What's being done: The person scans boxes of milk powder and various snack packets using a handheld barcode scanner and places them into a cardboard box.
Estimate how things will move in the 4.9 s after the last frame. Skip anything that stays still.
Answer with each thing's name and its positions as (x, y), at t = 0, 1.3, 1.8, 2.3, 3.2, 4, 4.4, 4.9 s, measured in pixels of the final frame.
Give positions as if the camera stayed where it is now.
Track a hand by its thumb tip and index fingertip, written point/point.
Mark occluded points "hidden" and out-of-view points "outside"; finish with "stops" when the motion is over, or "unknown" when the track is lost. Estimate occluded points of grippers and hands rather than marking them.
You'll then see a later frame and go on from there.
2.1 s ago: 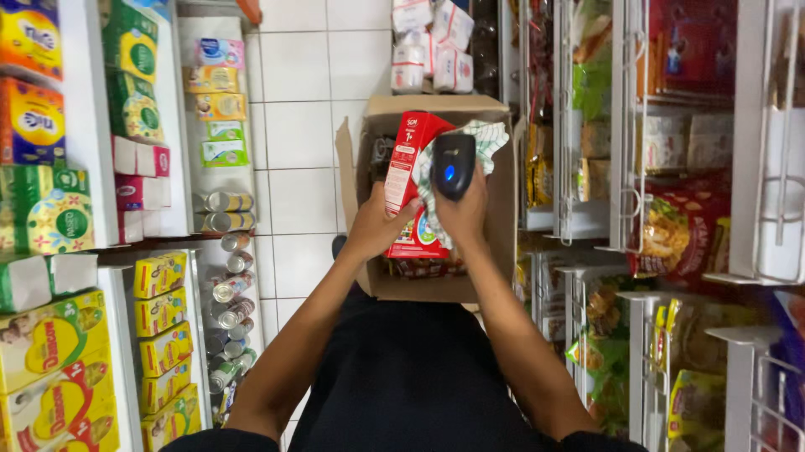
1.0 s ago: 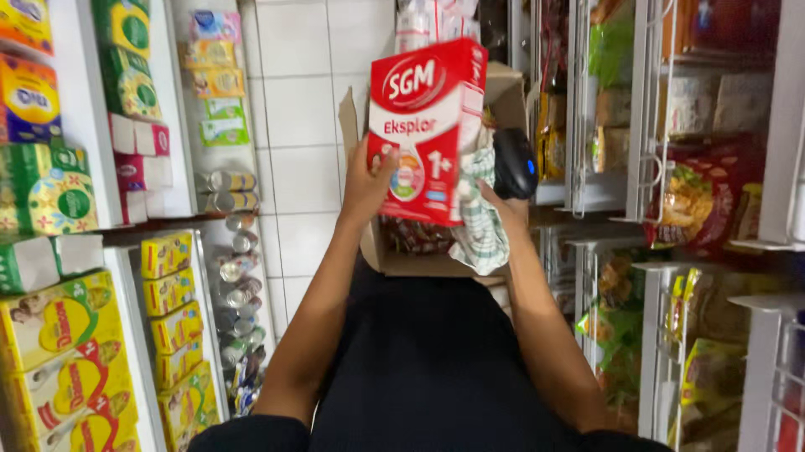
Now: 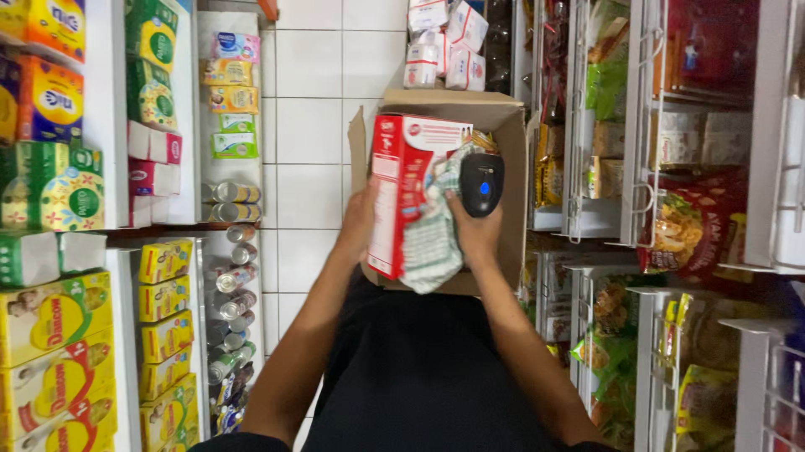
red SGM Eksplor milk powder box: (409, 188) (306, 181) (293, 173) (317, 169) (252, 326) outside outside outside
black handheld barcode scanner: (481, 183) (442, 150) (399, 152) (435, 163) (340, 326) outside outside outside
green and white checked cloth: (433, 232) (395, 184) (368, 189) (347, 232) stops
left hand: (376, 178)/(399, 187) (272, 202)/(296, 179) (259, 199)/(282, 175) (279, 183)/(305, 168) (245, 322)/(260, 287) outside outside outside
right hand: (448, 195)/(461, 189) (408, 165)/(423, 161) (375, 170)/(380, 168) (407, 181)/(414, 168) (331, 359)/(334, 339) outside outside outside

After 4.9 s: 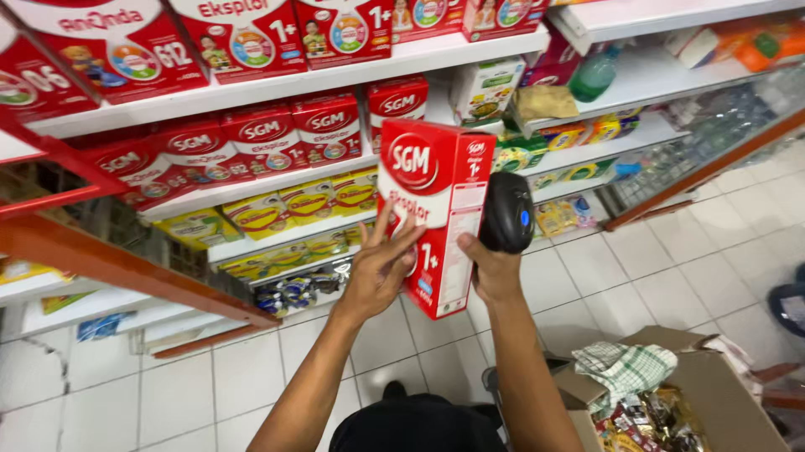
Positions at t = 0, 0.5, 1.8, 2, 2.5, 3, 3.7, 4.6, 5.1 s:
red SGM Eksplor milk powder box: (434, 213) (439, 213) outside outside outside outside outside hidden hidden
black handheld barcode scanner: (508, 212) (546, 210) outside outside outside outside outside (551, 409) outside
green and white checked cloth: (624, 370) (624, 370) (624, 370) (624, 370) (624, 370) (624, 370) (624, 370) (624, 370) (686, 352)
left hand: (430, 264)/(414, 214) (434, 235)/(373, 176) outside outside outside outside outside (506, 363)/(522, 360) (520, 370)/(544, 354)
right hand: (462, 237)/(478, 196) (497, 227)/(514, 209) outside outside outside outside outside (528, 386)/(534, 393) (569, 451)/outside

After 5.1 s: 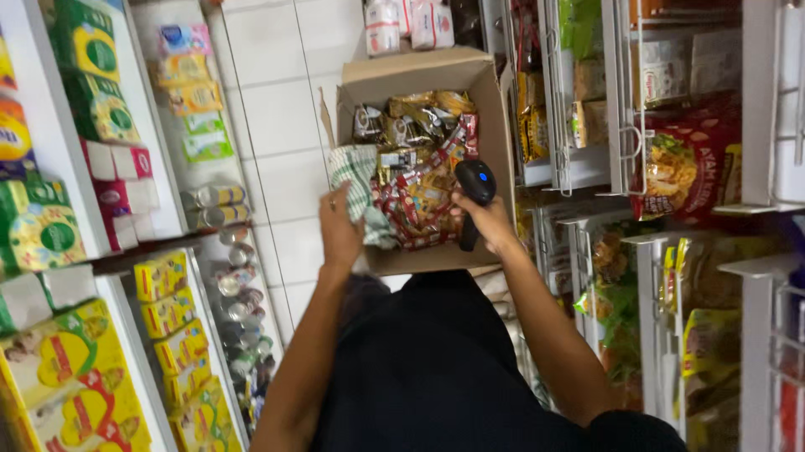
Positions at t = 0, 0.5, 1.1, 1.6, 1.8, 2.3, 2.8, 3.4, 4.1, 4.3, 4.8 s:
black handheld barcode scanner: (475, 183) (477, 186) (522, 164) (525, 148) (526, 136) (510, 181) (472, 228) (477, 272) (510, 294) (507, 292) (496, 289)
green and white checked cloth: (360, 191) (450, 220) (474, 194) (476, 176) (474, 166) (454, 200) (410, 213) (414, 239) (445, 270) (445, 281) (439, 286)
red and white sachet strip: hidden hidden (370, 168) (398, 170) (364, 132) (402, 157) (406, 179) (380, 149) (454, 250) (483, 248) (483, 246)
left hand: (359, 215)/(350, 178) (455, 228)/(451, 202) (398, 200)/(405, 172) (380, 164)/(380, 159) (344, 128)/(341, 124) (392, 163)/(391, 144) (403, 177)/(424, 163) (379, 140)/(389, 147) (419, 254)/(459, 252) (454, 259)/(497, 245) (448, 259)/(493, 240)
right hand: (453, 197)/(454, 194) (454, 210)/(462, 195) (489, 181)/(507, 164) (493, 166)/(510, 148) (492, 154)/(512, 136) (476, 188)/(496, 176) (433, 216)/(467, 214) (448, 246)/(476, 252) (480, 263)/(514, 264) (472, 269)/(499, 271) (463, 270)/(491, 268)

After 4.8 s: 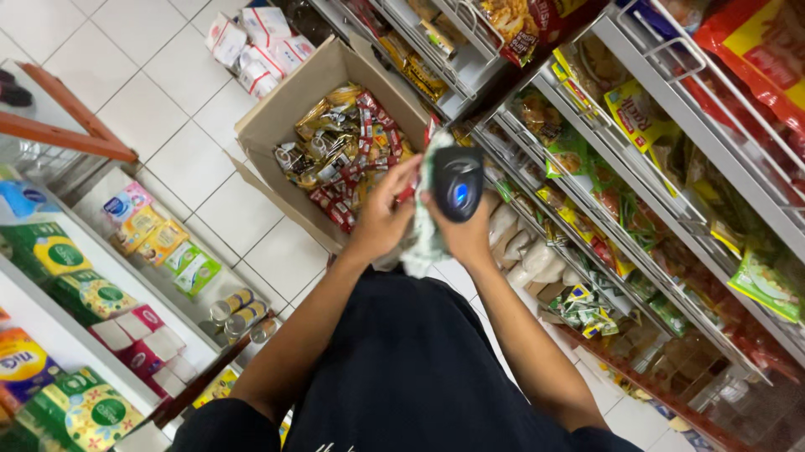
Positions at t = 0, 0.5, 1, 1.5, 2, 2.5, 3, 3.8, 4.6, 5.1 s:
black handheld barcode scanner: (457, 183) (439, 152) (483, 175) (425, 173) (438, 173) (471, 189) (401, 175) (413, 176) (422, 174) (431, 160)
green and white checked cloth: (425, 220) (379, 150) (398, 134) (366, 133) (371, 153) (404, 160) (345, 143) (364, 163) (366, 153) (369, 140)
red and white sachet strip: (419, 169) (392, 153) (389, 134) (374, 129) (394, 150) (314, 92) (349, 123) (353, 140) (349, 124) (310, 99)
left hand: (412, 202)/(419, 158) (385, 180)/(384, 141) (381, 133)/(385, 121) (366, 118)/(367, 117) (401, 156)/(402, 154) (312, 97)/(308, 85) (351, 128)/(352, 113) (353, 144)/(355, 135) (342, 117)/(336, 96) (305, 98)/(276, 60)
right hand: (426, 197)/(440, 177) (409, 166)/(425, 154) (442, 165)/(458, 169) (396, 174)/(415, 165) (393, 186)/(416, 168) (432, 192)/(451, 185) (368, 182)/(387, 173) (390, 192)/(409, 173) (393, 183)/(410, 173) (400, 169)/(411, 167)

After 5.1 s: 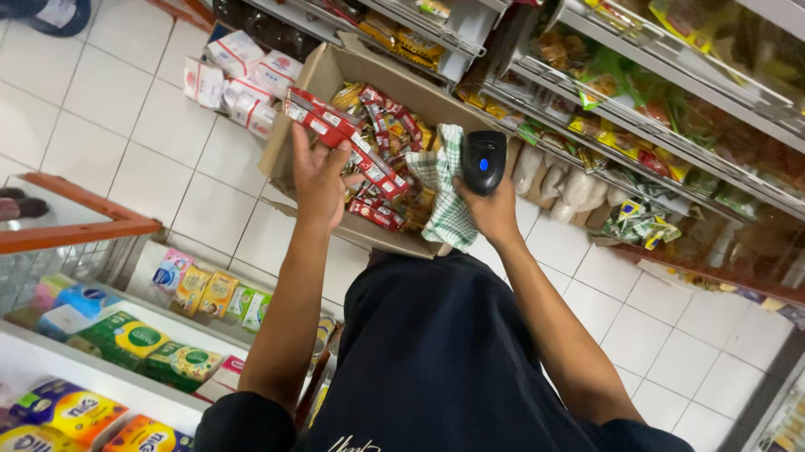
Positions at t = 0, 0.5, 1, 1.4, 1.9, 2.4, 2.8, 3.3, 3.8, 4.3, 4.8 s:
black handheld barcode scanner: (483, 162) (469, 147) (468, 164) (468, 180) (449, 194) (443, 200) (489, 141) (469, 165) (472, 163) (450, 190) (442, 198)
green and white checked cloth: (443, 188) (366, 170) stops
red and white sachet strip: (346, 141) (430, 193) (428, 174) (410, 164) (398, 179) (394, 176) (432, 184) (405, 195) (423, 187) (397, 155) (398, 162)
left hand: (344, 144)/(299, 111) (427, 218)/(433, 198) (418, 196)/(419, 178) (402, 187)/(410, 173) (399, 186)/(399, 175) (394, 183)/(388, 170) (426, 208)/(428, 186) (407, 189)/(410, 181) (415, 186)/(420, 171) (396, 169)/(396, 141) (394, 176)/(398, 150)
right hand: (454, 181)/(463, 175) (445, 163)/(447, 149) (436, 189)/(443, 173) (442, 204)/(447, 190) (434, 225)/(446, 213) (424, 228)/(437, 212) (449, 161)/(461, 149) (435, 182)/(444, 175) (436, 183)/(445, 171) (432, 218)/(438, 204) (426, 228)/(439, 216)

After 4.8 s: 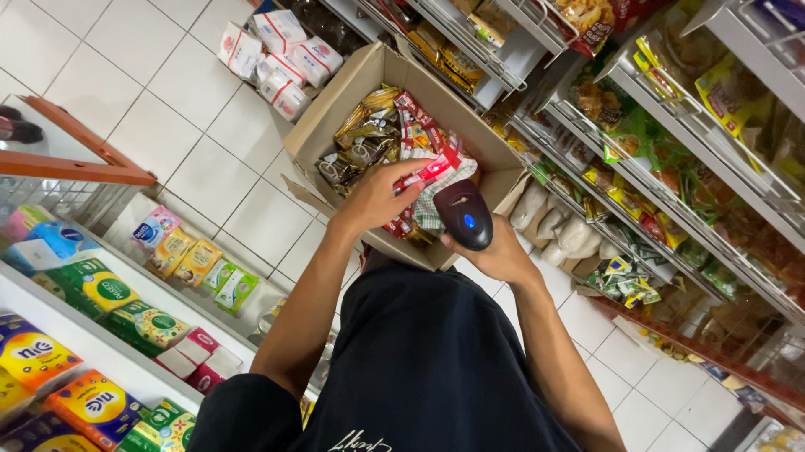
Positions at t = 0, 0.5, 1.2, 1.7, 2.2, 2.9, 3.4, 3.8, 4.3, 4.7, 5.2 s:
black handheld barcode scanner: (464, 215) (486, 198) (489, 193) (486, 216) (503, 233) (560, 221) (609, 211) (610, 194) (550, 197) (544, 199) (538, 178)
red and white sachet strip: (429, 172) (445, 173) (451, 176) (460, 167) (482, 189) (528, 183) (555, 201) (541, 195) (508, 157) (510, 162) (475, 135)
left hand: (422, 185)/(431, 160) (444, 183)/(440, 187) (448, 179)/(448, 186) (448, 195)/(462, 155) (463, 207)/(487, 174) (533, 180)/(530, 161) (548, 201)/(554, 191) (541, 217)/(547, 191) (497, 176)/(498, 158) (497, 178)/(501, 157) (487, 151)/(490, 142)
right hand: (444, 242)/(457, 232) (454, 219)/(463, 203) (451, 203)/(459, 197) (482, 242)/(487, 219) (497, 261)/(505, 241) (518, 218)/(530, 212) (563, 210)/(573, 202) (564, 191)/(576, 185) (532, 224)/(545, 216) (523, 226)/(539, 218) (504, 195)/(512, 190)

